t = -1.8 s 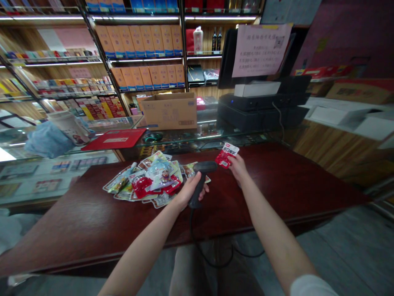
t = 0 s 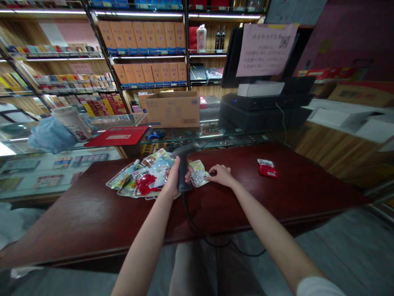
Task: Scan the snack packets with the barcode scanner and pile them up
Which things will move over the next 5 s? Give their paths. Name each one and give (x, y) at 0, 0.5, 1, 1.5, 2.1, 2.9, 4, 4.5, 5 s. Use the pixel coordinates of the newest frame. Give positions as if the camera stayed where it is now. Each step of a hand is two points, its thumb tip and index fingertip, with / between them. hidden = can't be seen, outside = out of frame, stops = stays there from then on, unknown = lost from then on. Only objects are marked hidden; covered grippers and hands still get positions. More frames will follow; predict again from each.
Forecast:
black barcode scanner: (183, 164) (182, 164) (195, 171) (196, 171) (202, 176) (197, 172) (191, 169) (164, 162) (134, 164)
yellow and clear snack packet: (199, 173) (208, 164) (227, 151) (231, 152) (229, 153) (232, 152) hidden (270, 169) (271, 168)
left hand: (180, 155)/(191, 164) (180, 154)/(189, 161) (194, 161)/(202, 170) (195, 163)/(203, 171) (201, 167)/(208, 178) (196, 163)/(204, 173) (188, 158)/(199, 168) (162, 154)/(172, 160) (136, 158)/(139, 162)
right hand: (206, 178)/(209, 175) (214, 169)/(218, 167) (225, 164)/(229, 153) (231, 154)/(234, 153) (230, 154)/(233, 152) (233, 155)/(237, 153) unknown

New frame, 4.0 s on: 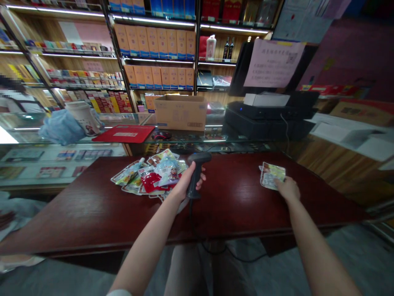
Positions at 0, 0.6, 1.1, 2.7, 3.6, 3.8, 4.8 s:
black barcode scanner: (196, 170) (172, 161) (141, 162) (159, 174) (158, 172) (158, 171) (190, 193)
light blue spouted pouch: (167, 170) (167, 170) (167, 170) (188, 177) (192, 175) (193, 175) (239, 161)
left hand: (195, 160)/(204, 170) (171, 153)/(179, 161) (143, 156)/(145, 160) (161, 167)/(164, 172) (157, 166)/(165, 171) (158, 167)/(167, 171) (194, 194)/(196, 194)

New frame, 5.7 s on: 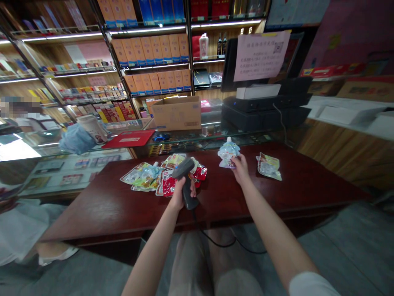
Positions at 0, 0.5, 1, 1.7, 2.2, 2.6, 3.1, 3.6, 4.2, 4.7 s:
black barcode scanner: (185, 180) (197, 188) (198, 189) (196, 188) (193, 187) (186, 191) (170, 186) (168, 187) (170, 185) (191, 176)
light blue spouted pouch: (229, 153) (231, 154) (228, 154) (231, 153) (274, 161) (271, 164) (268, 165) stops
yellow and clear snack packet: hidden hidden hidden hidden hidden (184, 164) (184, 164) (183, 164) (202, 150) (232, 148)
left hand: (186, 177)/(192, 180) (197, 184)/(204, 186) (199, 186)/(204, 189) (197, 184)/(203, 186) (191, 185)/(200, 186) (184, 191)/(194, 190) (167, 185)/(176, 185) (166, 184)/(173, 187) (169, 181)/(176, 184) (193, 172)/(198, 181)
right hand: (231, 159)/(236, 155) (231, 159)/(234, 157) (230, 159)/(232, 157) (233, 158)/(236, 156) (278, 161)/(280, 162) (279, 166)/(286, 163) (219, 157)/(221, 155) (190, 167)/(192, 162) (210, 154)/(216, 150) (231, 157)/(237, 152)

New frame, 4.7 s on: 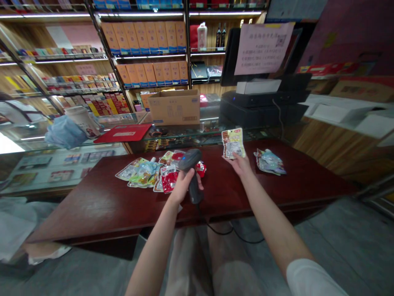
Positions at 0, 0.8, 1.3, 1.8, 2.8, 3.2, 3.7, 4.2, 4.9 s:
black barcode scanner: (191, 172) (203, 184) (202, 182) (200, 180) (192, 184) (177, 188) (174, 186) (173, 187) (199, 179)
yellow and clear snack packet: (233, 143) (232, 144) (230, 145) (245, 148) (251, 157) (249, 155) stops
red and white snack packet: (177, 156) (177, 156) (177, 156) (177, 156) (177, 156) (177, 156) (178, 156) (185, 153) (227, 146)
left hand: (194, 168)/(198, 177) (203, 180)/(211, 184) (202, 178)/(211, 180) (200, 176)/(207, 179) (190, 182)/(199, 182) (175, 188)/(185, 187) (173, 184)/(180, 184) (172, 183)/(180, 183) (203, 176)/(206, 180)
right hand: (231, 153)/(236, 147) (229, 155)/(235, 148) (228, 156)/(234, 149) (246, 153)/(254, 146) (262, 163)/(264, 159) (226, 164)/(226, 158) (181, 153)/(187, 151) (184, 154)/(186, 148) (227, 145)/(229, 141)

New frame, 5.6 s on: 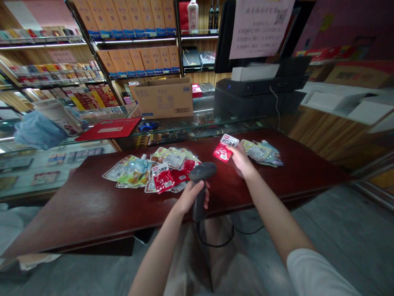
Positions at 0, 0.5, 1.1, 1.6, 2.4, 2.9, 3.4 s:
black barcode scanner: (201, 185) (199, 184) (198, 184) (197, 184) (155, 179) (156, 182) (158, 182)
red and white snack packet: (226, 148) (239, 149) (251, 149) (250, 148) (235, 149) stops
yellow and clear snack packet: (174, 157) (174, 157) (174, 157) (174, 157) (174, 157) (174, 157) (191, 154)
left hand: (203, 181)/(207, 187) (200, 181)/(205, 184) (199, 181)/(204, 185) (198, 181)/(203, 184) (152, 176)/(162, 183) (152, 179)/(162, 182) (154, 180)/(163, 184)

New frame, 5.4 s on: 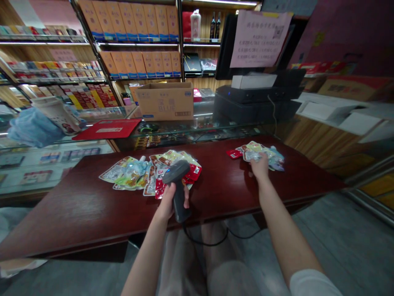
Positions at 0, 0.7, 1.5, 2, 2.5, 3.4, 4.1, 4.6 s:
black barcode scanner: (178, 186) (167, 182) (157, 183) (157, 182) (157, 184) (170, 189) (165, 188) (157, 187)
red and white snack packet: (193, 172) (193, 172) (191, 173) (194, 169) (201, 155) (209, 151) (211, 152) (245, 159)
left hand: (173, 183)/(185, 194) (161, 180)/(174, 185) (149, 180)/(165, 178) (149, 180)/(165, 184) (149, 182)/(165, 180) (167, 187)/(177, 186) (158, 186)/(174, 183) (150, 187)/(165, 182)
right hand: (250, 157)/(258, 151) (233, 158)/(232, 154) (189, 168)/(190, 164) (191, 166)/(192, 158) (204, 154)/(208, 150) (211, 149)/(212, 145) (213, 148)/(217, 142) (247, 153)/(253, 147)

